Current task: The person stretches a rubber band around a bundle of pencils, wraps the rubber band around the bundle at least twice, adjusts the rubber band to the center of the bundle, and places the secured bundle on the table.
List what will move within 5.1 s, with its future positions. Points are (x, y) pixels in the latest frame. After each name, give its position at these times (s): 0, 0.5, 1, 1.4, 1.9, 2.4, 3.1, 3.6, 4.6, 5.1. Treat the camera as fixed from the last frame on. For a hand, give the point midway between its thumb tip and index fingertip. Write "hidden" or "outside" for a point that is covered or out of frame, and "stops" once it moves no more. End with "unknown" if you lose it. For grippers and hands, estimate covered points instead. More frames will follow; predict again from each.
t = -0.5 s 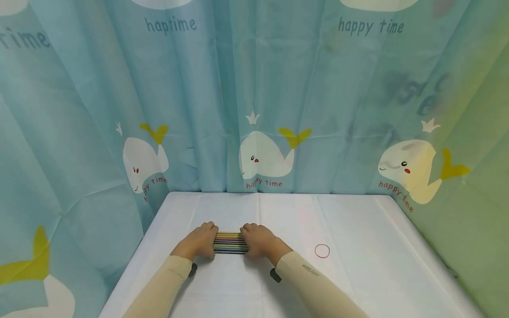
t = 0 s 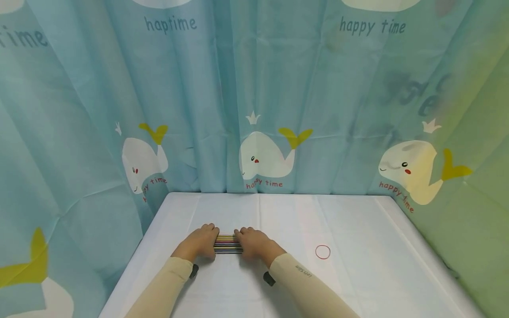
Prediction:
bundle of colored pencils: (229, 244) (229, 249) (232, 250) (239, 240) (245, 227) (249, 223) (250, 217) (257, 222) (258, 220) (266, 220)
left hand: (215, 246) (215, 251) (218, 254) (229, 241) (233, 223) (238, 217) (234, 214) (241, 216) (244, 217) (250, 218)
right hand: (239, 243) (241, 249) (244, 253) (250, 242) (257, 226) (262, 220) (277, 209) (290, 202) (268, 221) (282, 219)

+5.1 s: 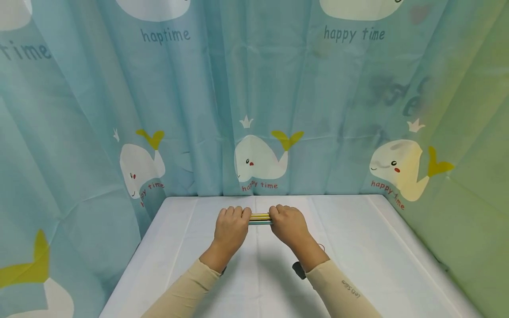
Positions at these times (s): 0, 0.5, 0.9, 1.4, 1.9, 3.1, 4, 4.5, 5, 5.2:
bundle of colored pencils: (259, 218) (260, 217) (258, 214) (253, 211) (251, 210) (249, 214) (250, 214) (257, 220) (261, 223) (262, 223)
red rubber band: (319, 249) (319, 249) (319, 249) (319, 249) (314, 250) (317, 239) (316, 227) (302, 231) (294, 229) (291, 228)
left hand: (245, 216) (246, 214) (242, 210) (236, 207) (234, 205) (233, 209) (233, 210) (241, 216) (246, 218) (247, 218)
right hand: (275, 217) (275, 215) (286, 214) (310, 243) (313, 255) (313, 236) (315, 219) (302, 221) (294, 217) (291, 216)

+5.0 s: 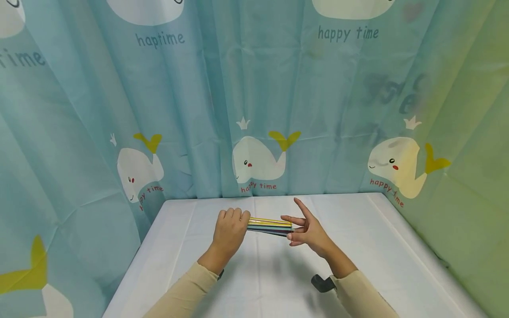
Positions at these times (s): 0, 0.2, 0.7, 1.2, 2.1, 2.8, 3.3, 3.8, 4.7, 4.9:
bundle of colored pencils: (259, 224) (260, 224) (268, 220) (264, 204) (266, 212) (264, 210) (262, 203) (265, 218) (278, 258) (272, 257)
red rubber band: (292, 230) (288, 229) (276, 226) (255, 213) (258, 226) (258, 227) (267, 217) (274, 218) (287, 246) (282, 248)
left hand: (244, 219) (245, 220) (252, 219) (248, 207) (249, 215) (249, 214) (248, 210) (251, 218) (265, 246) (261, 245)
right hand: (292, 217) (289, 217) (278, 222) (253, 255) (257, 245) (265, 233) (278, 230) (293, 214) (273, 230) (276, 237)

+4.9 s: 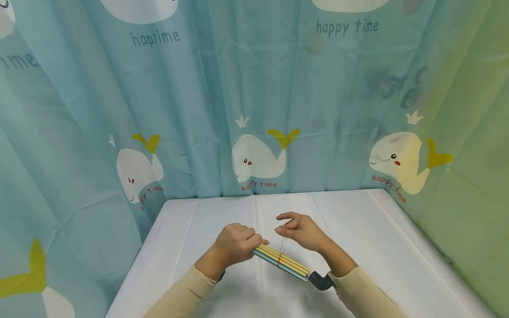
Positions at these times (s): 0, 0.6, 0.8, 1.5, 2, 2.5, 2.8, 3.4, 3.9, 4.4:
bundle of colored pencils: (272, 256) (265, 222) (269, 223) (261, 228) (267, 245) (269, 247) (265, 237) (269, 231) stops
red rubber band: (282, 247) (274, 230) (277, 228) (271, 227) (281, 245) (278, 250) (273, 238) hidden hidden hidden
left hand: (260, 245) (255, 230) (261, 233) (249, 228) (253, 237) (256, 237) (250, 230) (258, 227) stops
right hand: (276, 236) (268, 257) (276, 242) (292, 225) (278, 239) (281, 238) (281, 239) (277, 234) (282, 230) (286, 232)

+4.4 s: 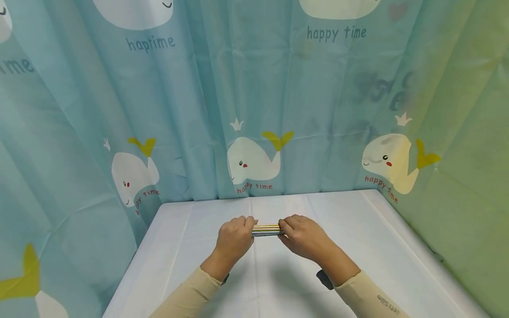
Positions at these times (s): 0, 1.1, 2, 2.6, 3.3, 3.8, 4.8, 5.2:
red rubber band: hidden hidden hidden (275, 228) (262, 229) (263, 230) (264, 232) (268, 233)
left hand: (252, 226) (254, 227) (262, 226) (254, 228) (246, 229) (259, 232) (251, 229) (259, 235)
right hand: (280, 231) (274, 234) (274, 230) (283, 230) (275, 231) (266, 233) (279, 233) (280, 234)

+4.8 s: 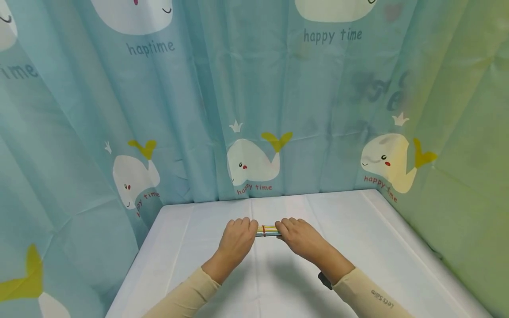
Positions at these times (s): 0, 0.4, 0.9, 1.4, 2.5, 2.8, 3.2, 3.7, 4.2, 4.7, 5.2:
bundle of colored pencils: (266, 231) (269, 233) (267, 238) (266, 244) stops
red rubber band: (264, 231) (268, 233) (265, 238) (264, 244) stops
left hand: (250, 229) (259, 236) (256, 240) (254, 251) (245, 227) (236, 222) (237, 222) (246, 228) (242, 226) (243, 228) (246, 232)
right hand: (279, 233) (279, 234) (280, 241) (280, 249) (295, 220) (299, 218) (294, 216) (296, 217) (287, 235) (288, 237) (289, 243)

